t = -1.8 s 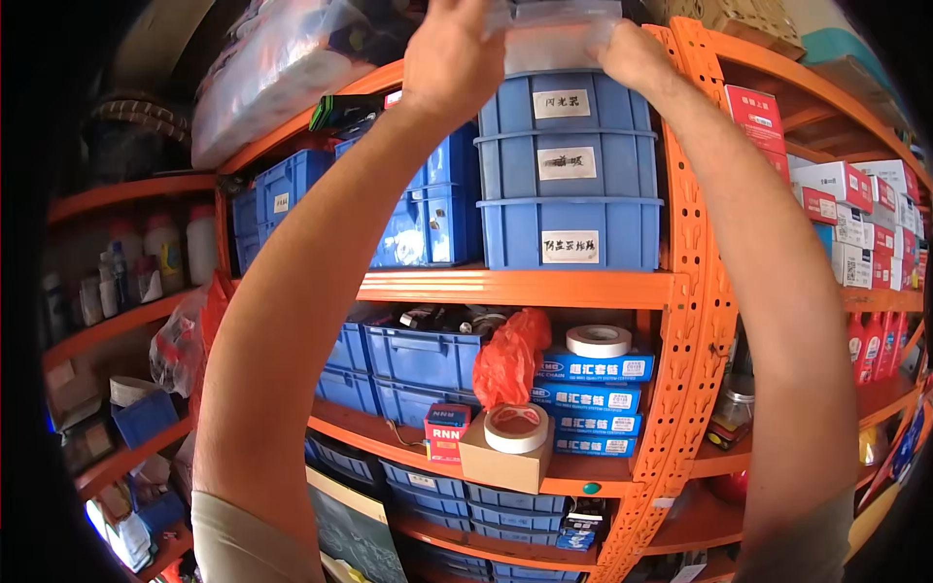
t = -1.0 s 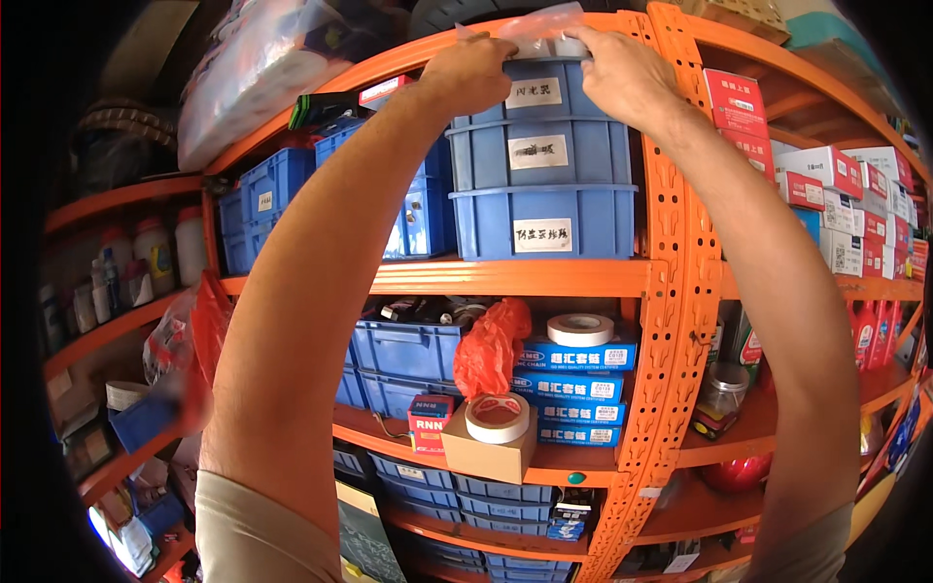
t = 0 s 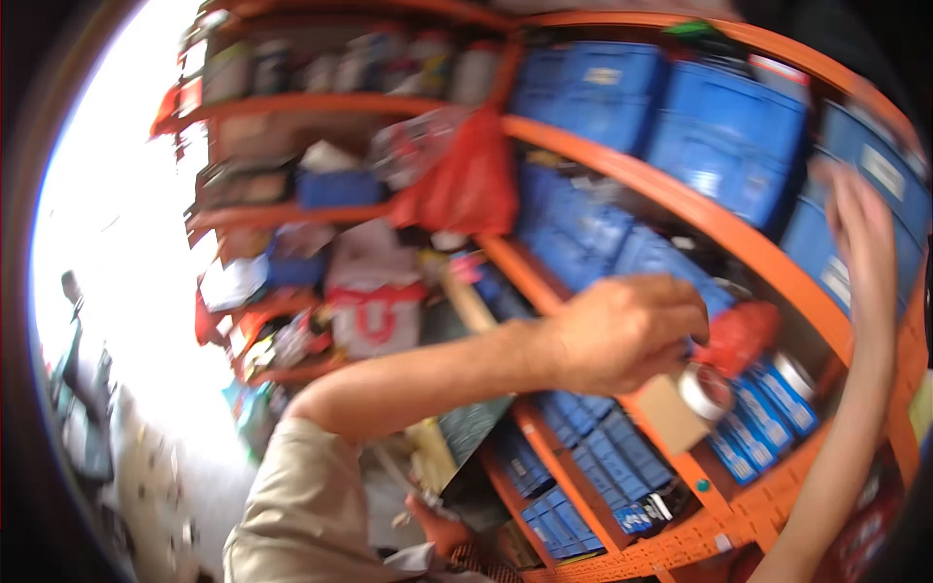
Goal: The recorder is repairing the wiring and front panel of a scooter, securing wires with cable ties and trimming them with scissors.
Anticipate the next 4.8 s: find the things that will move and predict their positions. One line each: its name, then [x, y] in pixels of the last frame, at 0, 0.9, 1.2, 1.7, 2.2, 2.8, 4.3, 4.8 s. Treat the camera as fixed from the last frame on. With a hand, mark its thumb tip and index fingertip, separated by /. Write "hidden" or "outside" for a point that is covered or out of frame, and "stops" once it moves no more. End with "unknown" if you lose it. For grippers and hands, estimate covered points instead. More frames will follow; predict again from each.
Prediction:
white cable tie: hidden [215, 467] [157, 451] [105, 455] hidden hidden hidden hidden
left hand: [673, 347]/[696, 336] [223, 490]/[231, 494] [172, 491]/[178, 491] [113, 489]/[116, 493] unknown
right hand: [839, 178]/[815, 182] [214, 465]/[213, 469] [149, 438]/[149, 441] [101, 447]/[101, 451] unknown

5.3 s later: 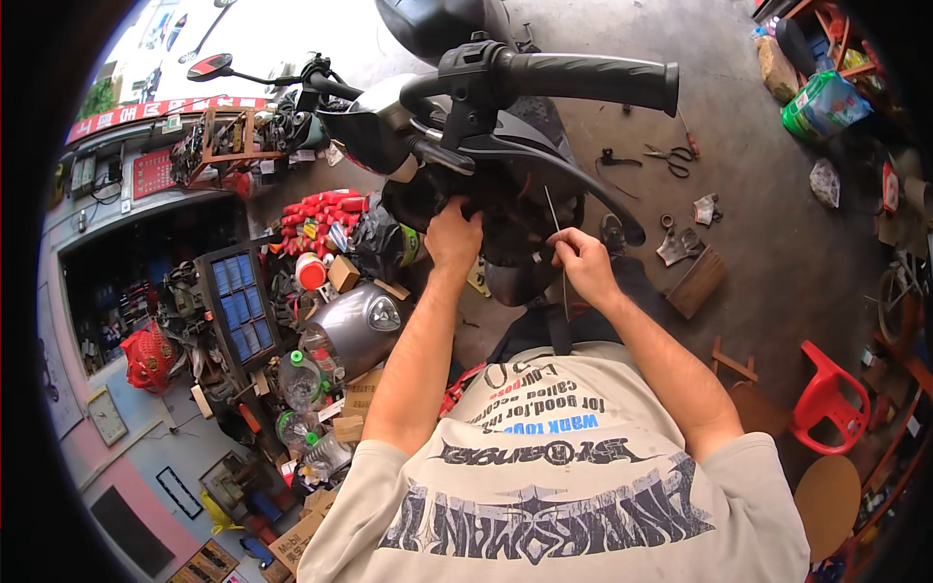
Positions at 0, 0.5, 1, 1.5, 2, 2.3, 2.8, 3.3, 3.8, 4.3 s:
white cable tie: [560, 248] [558, 255] [554, 263] [557, 267] [554, 266] [537, 251] [531, 246] [529, 243] [510, 216] [485, 263]
left hand: [479, 215]/[462, 200] [461, 222]/[458, 205] [478, 216]/[467, 203] [464, 209]/[459, 202] [458, 215]/[453, 208] [456, 218]/[452, 211] [461, 219]/[460, 212] [450, 243]/[448, 235] [461, 255]/[462, 246] [440, 254]/[439, 246]
right hand: [559, 245]/[552, 244] [554, 240]/[549, 236] [552, 246]/[544, 244] [555, 247]/[547, 247] [553, 244]/[544, 243] [535, 242]/[526, 241] [530, 242]/[522, 241] [529, 230]/[523, 233] [520, 199]/[512, 202] [487, 257]/[481, 259]

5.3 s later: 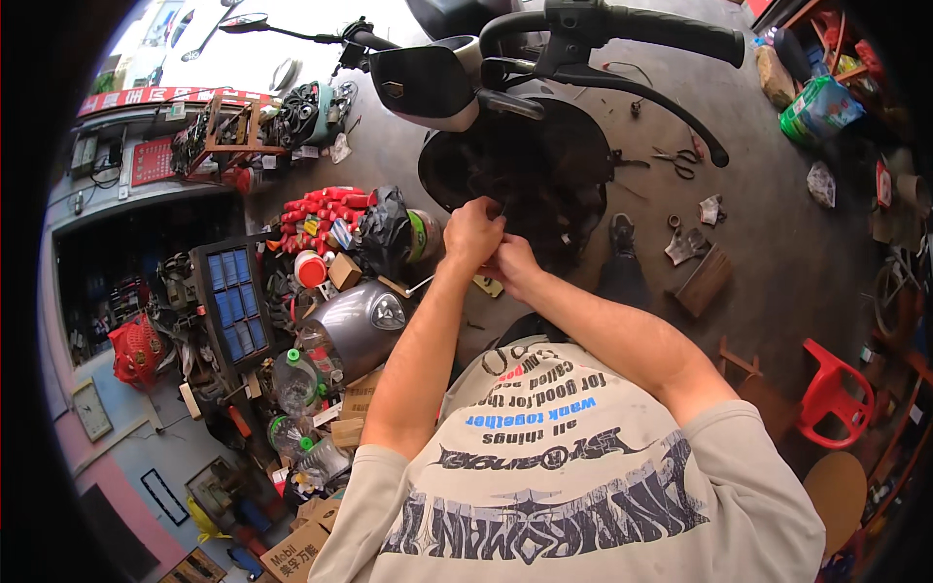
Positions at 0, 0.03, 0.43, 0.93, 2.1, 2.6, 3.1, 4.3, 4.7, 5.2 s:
white cable tie: [452, 264] [452, 263] [441, 253] [437, 231] [505, 209] [508, 207] [506, 208] [494, 197] [487, 194] [484, 194]
left hand: [502, 217]/[492, 210] [502, 218]/[493, 210] [490, 212]/[488, 204] [491, 205]/[490, 200] [494, 205]/[493, 212] [497, 208]/[492, 211] [492, 205]/[484, 204] [473, 201]/[470, 196] [469, 198]/[465, 194] [464, 199]/[461, 193]
right hand: [486, 238]/[473, 237] [487, 238]/[473, 237] [497, 240]/[490, 238] [532, 224]/[525, 220] [532, 217]/[525, 212] [533, 215]/[525, 211] unknown

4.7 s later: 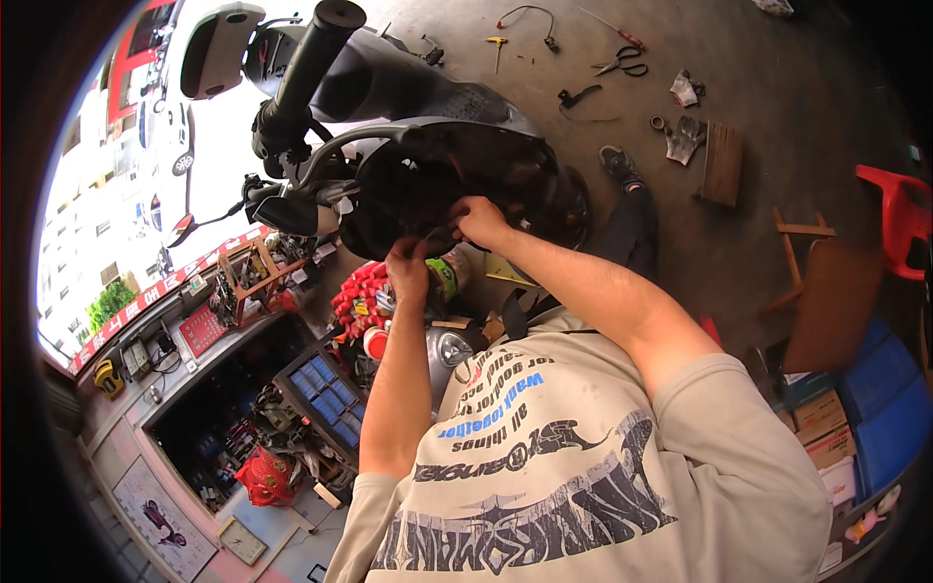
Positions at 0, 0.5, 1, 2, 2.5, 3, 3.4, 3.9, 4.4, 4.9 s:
white cable tie: [434, 230] [432, 232] [450, 237] [463, 226] [458, 235] [460, 244] [455, 241] [458, 250] [461, 263] [463, 234]
left hand: [422, 244]/[418, 241] [419, 247]/[414, 243] [433, 245]/[430, 244] [449, 240]/[444, 239] [452, 240]/[448, 238] [458, 238]/[454, 237] [449, 239]/[445, 238] [456, 232]/[450, 231] [462, 230]/[455, 231] [463, 248]/[461, 246]
right hand: [460, 221]/[450, 216] [460, 225]/[449, 218] [471, 225]/[460, 218] [474, 199]/[481, 201] [477, 200]/[483, 200] [476, 203]/[482, 200] [474, 204]/[481, 200] [471, 202]/[477, 198] [474, 196]/[476, 197] [461, 199]/[461, 200]

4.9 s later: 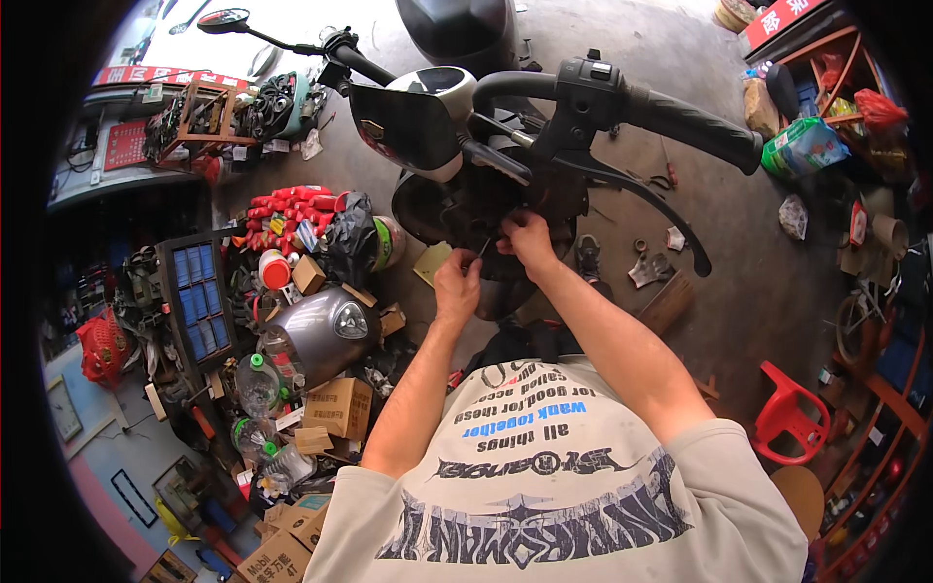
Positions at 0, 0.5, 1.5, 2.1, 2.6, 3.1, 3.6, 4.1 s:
left hand: [477, 260]/[474, 256] [463, 246]/[460, 237] [482, 222]/[472, 210] [482, 215]/[474, 197] stops
right hand: [506, 219]/[502, 219] [517, 188]/[514, 190] [515, 190]/[509, 190] [519, 190]/[514, 189] [522, 184]/[520, 175] [522, 175]/[519, 180] stops

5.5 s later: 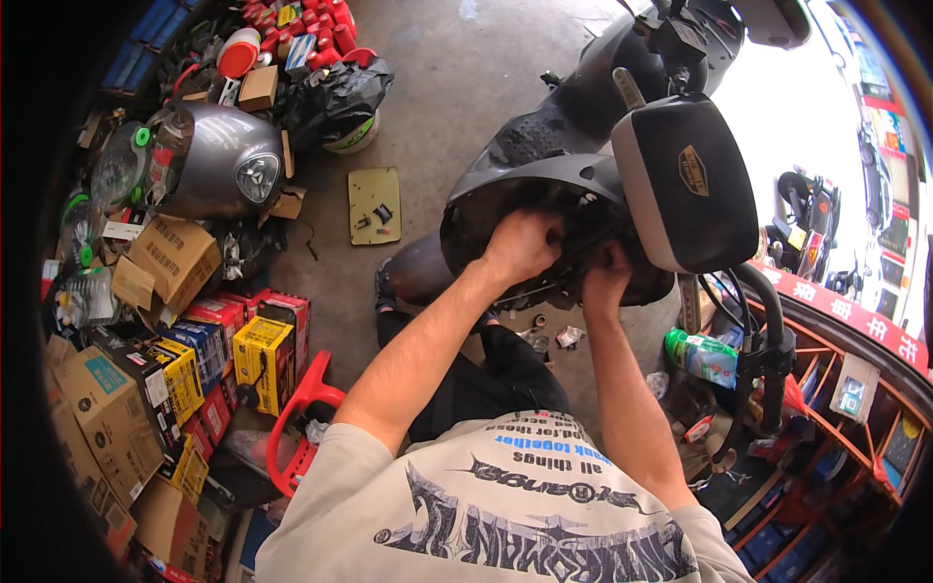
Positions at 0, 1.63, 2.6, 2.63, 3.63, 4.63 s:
right hand: [600, 249]/[593, 249] [596, 250]/[590, 253] [579, 255]/[571, 243] [579, 255]/[571, 244] [589, 256]/[584, 249] [589, 258]/[585, 254]

